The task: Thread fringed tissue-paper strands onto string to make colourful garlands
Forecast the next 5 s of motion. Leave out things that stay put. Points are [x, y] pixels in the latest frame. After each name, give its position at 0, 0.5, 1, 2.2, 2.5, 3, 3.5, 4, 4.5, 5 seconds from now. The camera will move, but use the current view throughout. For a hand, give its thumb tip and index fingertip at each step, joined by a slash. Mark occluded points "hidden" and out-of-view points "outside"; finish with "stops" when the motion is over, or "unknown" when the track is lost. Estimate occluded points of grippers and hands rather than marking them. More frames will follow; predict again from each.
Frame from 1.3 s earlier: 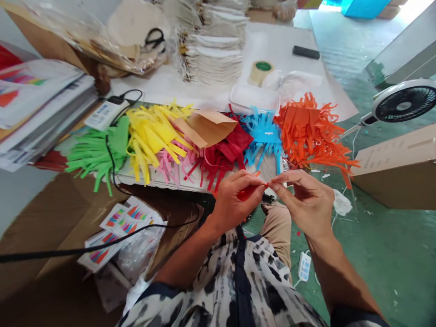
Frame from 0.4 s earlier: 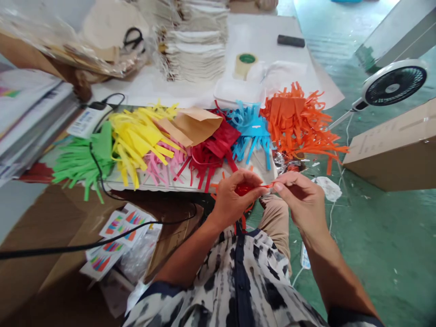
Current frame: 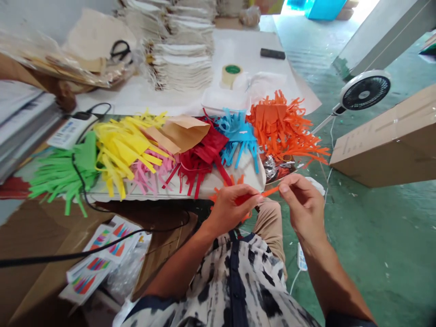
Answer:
orange tissue-paper tassel: [247, 197] [284, 175] [312, 125] hidden hidden hidden hidden hidden hidden hidden
blue fringed tissue-paper sheet: hidden hidden hidden [232, 125] [232, 125] [232, 125] [232, 125] [233, 122] [228, 106] [179, 96]
left hand: [264, 198]/[260, 204] [268, 193]/[265, 196] [267, 189]/[267, 195] [223, 140]/[228, 136] [231, 139]/[231, 130] [234, 139]/[233, 144] [232, 136]/[234, 138] [236, 123]/[240, 122] [224, 117]/[213, 99] [225, 94]/[215, 73]
right hand: [281, 185]/[280, 189] [315, 147]/[305, 152] [293, 142]/[285, 141] [240, 141]/[235, 139] [243, 135]/[243, 138] [306, 187]/[302, 187] [295, 177]/[298, 174] [240, 124]/[237, 125] [240, 78]/[239, 80] [243, 75]/[237, 73]

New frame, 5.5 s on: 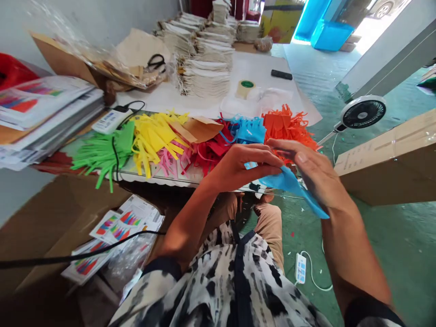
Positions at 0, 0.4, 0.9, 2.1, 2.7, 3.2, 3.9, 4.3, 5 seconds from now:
blue fringed tissue-paper sheet: [285, 180] [266, 194] [267, 193] [258, 176] [257, 176] [258, 175] [267, 178] [263, 177] [262, 178]
left hand: [282, 172]/[286, 174] [273, 176]/[271, 174] [267, 170]/[266, 175] [252, 190]/[256, 187] [251, 180]/[246, 184] [249, 176]/[243, 179] [254, 181]/[258, 185] [249, 183]/[255, 182] [256, 189]/[258, 187]
right hand: [292, 157]/[275, 146] [275, 188]/[268, 185] [277, 184]/[284, 189] [270, 196]/[266, 186] [267, 183]/[269, 188] [267, 183]/[271, 187] [296, 193]/[286, 184] [269, 202]/[262, 188] [272, 194]/[268, 192]

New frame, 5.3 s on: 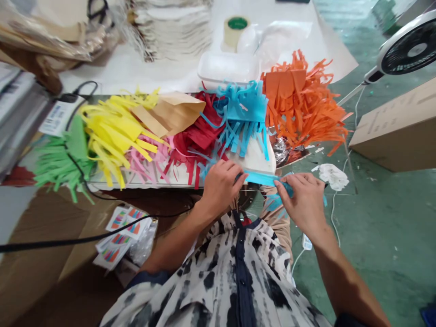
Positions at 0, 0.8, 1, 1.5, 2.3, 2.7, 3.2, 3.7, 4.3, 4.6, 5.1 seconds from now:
blue fringed tissue-paper sheet: [259, 179] [261, 178] [255, 177] [266, 187] [257, 186] [256, 184] [254, 184] [261, 185] [258, 184] [255, 183] [253, 190]
left hand: [247, 175]/[241, 177] [249, 182]/[255, 181] [226, 175]/[234, 179] [259, 193]/[265, 187] [244, 183]/[241, 184] [243, 181]/[240, 182] [236, 188]/[245, 190] [257, 186]/[257, 187] [248, 181]/[241, 180] [243, 177]/[241, 173] [250, 198]/[253, 195]
right hand: [276, 182]/[280, 185] [277, 190]/[268, 183] [286, 193]/[276, 186] [272, 195]/[268, 184] [273, 185]/[277, 187] [271, 183]/[278, 187] [278, 196]/[265, 190] [271, 193]/[268, 188] [269, 184]/[273, 185] [270, 183]/[271, 182] [258, 194]/[255, 197]

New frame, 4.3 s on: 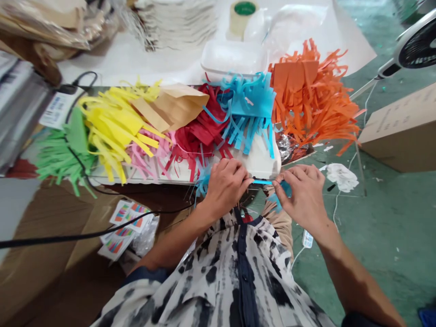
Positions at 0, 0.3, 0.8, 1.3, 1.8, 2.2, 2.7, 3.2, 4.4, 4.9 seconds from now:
blue fringed tissue-paper sheet: [262, 183] [259, 181] [256, 190] [245, 227] [242, 243] [233, 235] [216, 208] [216, 181] [193, 190] [196, 179]
left hand: [252, 179]/[244, 177] [246, 175]/[245, 170] [253, 197]/[257, 194] [270, 213]/[264, 198] [273, 202]/[257, 197] [266, 187]/[249, 182] [248, 170]/[239, 172] [243, 163]/[234, 152] [224, 151]/[225, 158] [229, 166]/[231, 168]
right hand: [274, 183]/[277, 184] [274, 182]/[276, 181] [262, 193]/[259, 196] [279, 199]/[273, 195] [266, 174]/[265, 177] [256, 169]/[246, 166] [233, 157]/[236, 166] [250, 64]/[254, 65] [253, 44]/[251, 48] [234, 163]/[233, 163]

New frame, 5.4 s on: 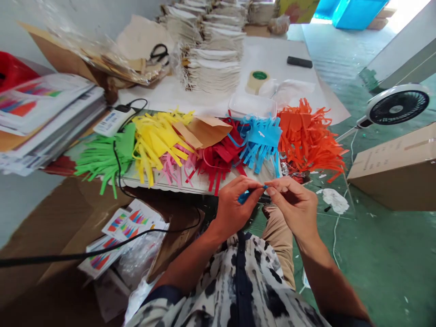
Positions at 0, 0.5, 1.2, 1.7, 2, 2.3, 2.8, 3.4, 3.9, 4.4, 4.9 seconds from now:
blue fringed tissue-paper sheet: [248, 194] [255, 203] [261, 200] [280, 207] [294, 192] [348, 130] [318, 138] stops
blue fringed tissue-paper sheet: [263, 135] [263, 135] [263, 135] [263, 135] [263, 135] [263, 135] [266, 134] [266, 128] [299, 85] [326, 317] [264, 254]
left hand: [265, 190]/[265, 192] [275, 199]/[277, 201] [282, 201]/[276, 197] [289, 208]/[280, 220] [289, 204]/[284, 212] [272, 176]/[271, 179] [257, 137]/[259, 143] [265, 127]/[258, 106] [282, 115]/[276, 91] [329, 289]/[293, 265] [282, 250]/[291, 238]
right hand: [268, 189]/[265, 187] [278, 198]/[277, 196] [282, 201]/[279, 194] [309, 194]/[306, 195] [317, 178]/[309, 180] [368, 134]/[355, 126] [296, 158]/[289, 150] [280, 108]/[276, 110] [309, 89]/[303, 73] unknown

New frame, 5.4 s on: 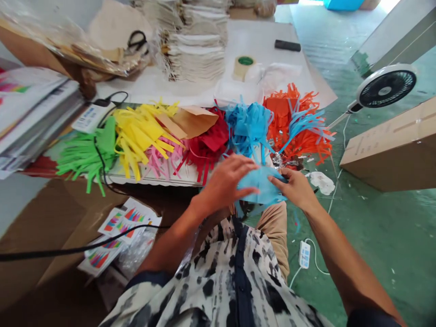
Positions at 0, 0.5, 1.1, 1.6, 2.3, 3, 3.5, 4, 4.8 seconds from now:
blue fringed tissue-paper sheet: [260, 185] [257, 174] [258, 179] [257, 178] [256, 176] [263, 175] [258, 177] stops
left hand: [257, 189]/[258, 166] [258, 195]/[264, 187] [246, 180]/[243, 180] [245, 180]/[242, 184] [243, 176]/[241, 176] [250, 190]/[260, 184] [243, 194]/[246, 190] [254, 194]/[260, 185] [242, 176]/[237, 177]
right hand: [268, 177]/[275, 183] [267, 201]/[263, 187] [266, 179]/[274, 184] [266, 180]/[273, 181] [265, 174]/[275, 183] [276, 192]/[268, 185] [269, 194]/[262, 184] [267, 195]/[259, 187] [267, 181]/[270, 184]

